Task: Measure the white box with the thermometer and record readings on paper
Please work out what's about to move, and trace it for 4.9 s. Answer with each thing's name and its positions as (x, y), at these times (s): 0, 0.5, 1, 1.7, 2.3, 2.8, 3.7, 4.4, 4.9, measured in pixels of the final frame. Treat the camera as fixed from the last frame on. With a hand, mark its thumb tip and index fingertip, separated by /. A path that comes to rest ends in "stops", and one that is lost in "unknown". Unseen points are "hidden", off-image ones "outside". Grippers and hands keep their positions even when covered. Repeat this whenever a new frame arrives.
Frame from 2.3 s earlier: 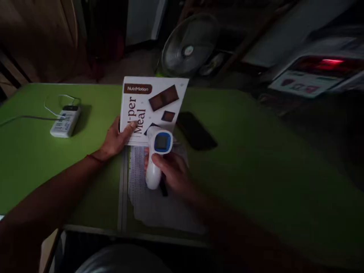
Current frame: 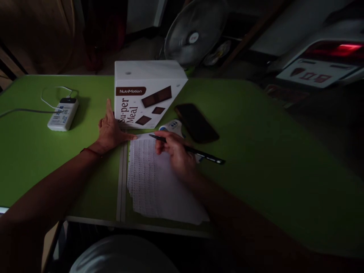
black pen: (188, 149) (184, 145) (181, 147) (181, 147) (181, 147) (182, 146) (180, 148) (188, 147) (183, 148)
right hand: (163, 133)/(154, 137) (152, 143)/(156, 146) (150, 144)/(155, 148) (151, 145)/(154, 149) stops

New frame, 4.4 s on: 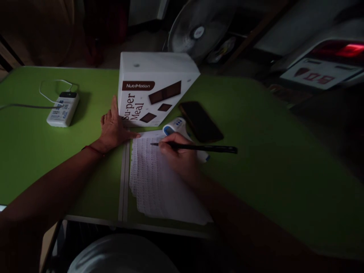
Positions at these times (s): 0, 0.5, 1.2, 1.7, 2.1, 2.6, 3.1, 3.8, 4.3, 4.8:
black pen: (195, 147) (190, 148) (189, 147) (189, 146) (188, 147) (185, 149) (185, 149) (191, 146) (189, 148) (186, 149)

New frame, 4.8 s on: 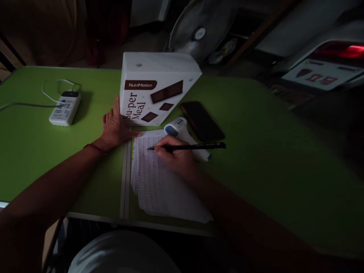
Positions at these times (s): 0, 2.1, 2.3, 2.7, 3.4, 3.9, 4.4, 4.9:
white Super Meal box: (156, 88) (142, 88) (148, 87) (162, 103) stops
white and blue infrared thermometer: (183, 132) (186, 123) (234, 113) (195, 125) (181, 128) (184, 128) (183, 128) (180, 130)
black pen: (187, 147) (167, 174) stops
left hand: (137, 137)/(121, 96) (135, 111)/(120, 101) (137, 112)/(127, 104) (144, 125)/(134, 109) (146, 126)/(137, 112) stops
right hand: (154, 147)/(158, 150) (181, 134)/(186, 126) (191, 132)/(189, 125) (173, 135)/(167, 128) (161, 140)/(161, 143) (164, 137)/(161, 143) (164, 137)/(162, 142) (159, 139)/(159, 140)

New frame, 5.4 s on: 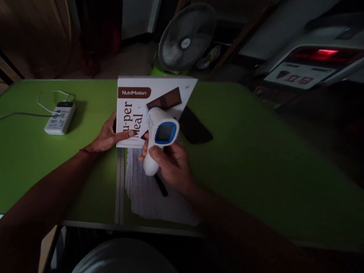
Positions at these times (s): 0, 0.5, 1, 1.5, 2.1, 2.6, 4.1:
white Super Meal box: (152, 110) (152, 109) (142, 102) (145, 98) stops
white and blue infrared thermometer: (159, 137) (160, 137) (168, 138) stops
black pen: (160, 184) (160, 184) (160, 184) (152, 163) (177, 152) (182, 143) (174, 149)
left hand: (136, 134)/(131, 120) (135, 131)/(127, 117) (130, 123)/(121, 103) (134, 143)/(116, 104) (137, 143)/(120, 110) (134, 142)/(119, 110) (130, 140)/(113, 100)
right hand: (144, 148)/(145, 147) (145, 148)/(147, 144) (160, 148)/(174, 149) (146, 159)/(143, 154) (158, 136)/(149, 140) (151, 146)/(153, 145) (148, 148)/(151, 151)

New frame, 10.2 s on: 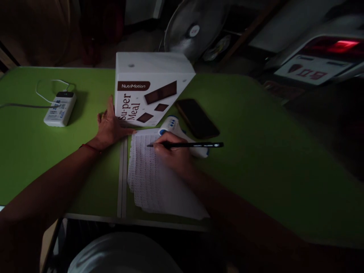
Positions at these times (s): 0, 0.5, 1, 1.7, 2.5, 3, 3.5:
white Super Meal box: (151, 89) (151, 89) (147, 91) (150, 90) (158, 103) stops
white and blue infrared thermometer: (177, 131) (177, 131) (173, 131) (254, 102) (182, 127) stops
black pen: (185, 145) (183, 153) (151, 172) stops
left hand: (133, 134)/(118, 92) (134, 123)/(115, 88) (135, 116)/(119, 100) (137, 115)/(126, 106) (140, 128)/(133, 112) (143, 129)/(134, 113) (144, 129)/(134, 113)
right hand: (153, 145)/(158, 148) (153, 146)/(152, 150) (173, 142)/(173, 134) (200, 126)/(200, 113) (168, 133)/(163, 144) (175, 132)/(160, 139) (175, 132)/(162, 137)

